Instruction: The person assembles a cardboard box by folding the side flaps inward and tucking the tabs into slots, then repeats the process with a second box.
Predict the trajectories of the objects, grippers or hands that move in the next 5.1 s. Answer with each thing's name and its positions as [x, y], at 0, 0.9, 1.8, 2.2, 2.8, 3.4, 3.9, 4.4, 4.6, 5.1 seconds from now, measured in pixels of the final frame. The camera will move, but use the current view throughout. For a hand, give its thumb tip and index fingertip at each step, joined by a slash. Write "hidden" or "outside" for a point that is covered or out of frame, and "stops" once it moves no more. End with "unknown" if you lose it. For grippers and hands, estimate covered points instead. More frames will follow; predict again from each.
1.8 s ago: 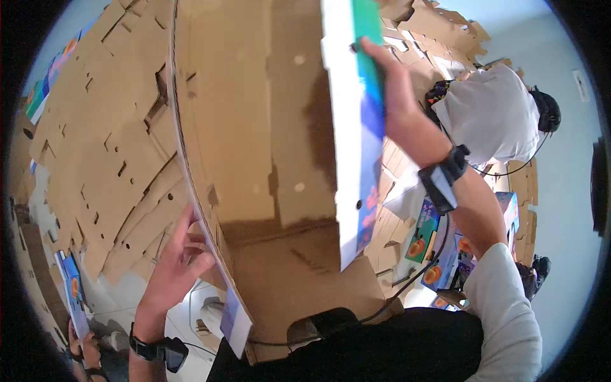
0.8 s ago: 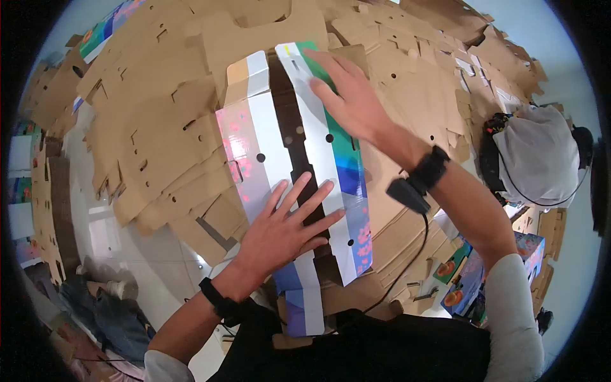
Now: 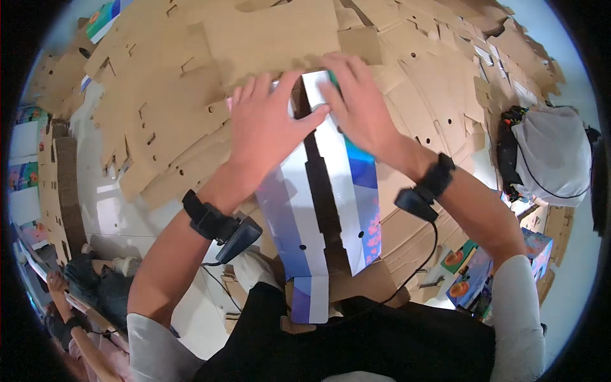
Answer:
colorful printed cardboard box: [315, 177] [308, 187] [310, 159] [307, 143] [302, 144] [305, 144] [308, 138] stops
left hand: [317, 112]/[301, 72] [336, 210]/[356, 183] [289, 156]/[352, 132] [287, 145]/[353, 123] [286, 149]/[351, 126] [293, 148]/[353, 125] [311, 159]/[359, 136] [320, 158]/[357, 133] [318, 159]/[355, 132] [319, 167]/[353, 138]
right hand: [327, 91]/[322, 65] [317, 304]/[309, 291] [341, 285]/[326, 278] [328, 238]/[324, 234] [305, 241]/[288, 230] [310, 252]/[309, 236] [307, 217]/[313, 217] [305, 194]/[313, 207] [305, 185]/[309, 189] [319, 220]/[317, 215]

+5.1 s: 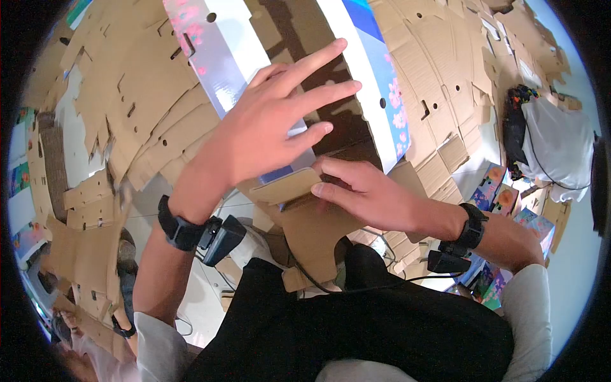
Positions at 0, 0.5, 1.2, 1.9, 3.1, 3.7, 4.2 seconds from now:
colorful printed cardboard box: [301, 91] [295, 97] [311, 102] [303, 101] [312, 99] [293, 107] [282, 106]
left hand: [314, 127]/[355, 92] [294, 118]/[359, 102] [288, 121]/[363, 100] [291, 121]/[339, 99] [322, 123]/[319, 117] [308, 184]/[329, 159] [245, 195]/[278, 186]
right hand: [315, 190]/[312, 184] [329, 234]/[322, 224] [342, 234]/[345, 212] [376, 228]/[354, 209] [333, 209]/[317, 197] [428, 53]/[424, 37] [388, 113]/[379, 87]

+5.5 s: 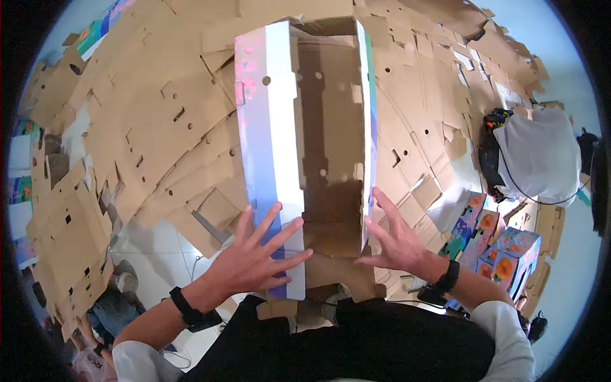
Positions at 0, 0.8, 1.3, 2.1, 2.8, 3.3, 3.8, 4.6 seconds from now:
colorful printed cardboard box: [310, 153] [302, 150] [302, 145] [302, 136] [298, 144] [308, 155] [310, 226] [312, 225]
left hand: [288, 278]/[308, 254] [297, 250]/[318, 241] [298, 249]/[309, 240] [306, 239]/[327, 208] [270, 190]/[253, 164] [251, 211]/[221, 188] [247, 240]/[246, 204] [264, 230]/[269, 182]
right hand: [359, 257]/[360, 216] [359, 234]/[338, 212] [357, 260]/[335, 237] [355, 228]/[375, 195] [355, 193]/[352, 194] [322, 271]/[317, 249] [334, 214]/[296, 188] [336, 206]/[291, 184]

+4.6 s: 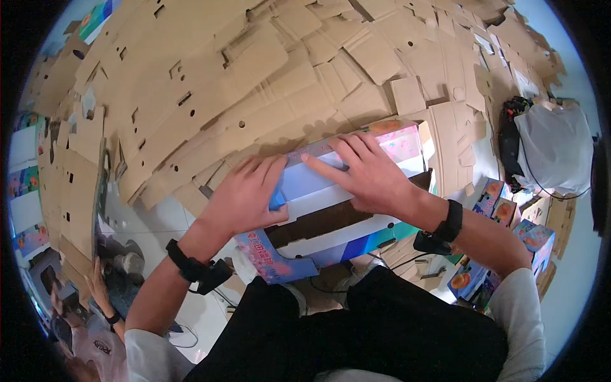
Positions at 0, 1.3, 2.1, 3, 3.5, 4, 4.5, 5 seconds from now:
left hand: [277, 207]/[283, 155] [293, 198]/[292, 156] stops

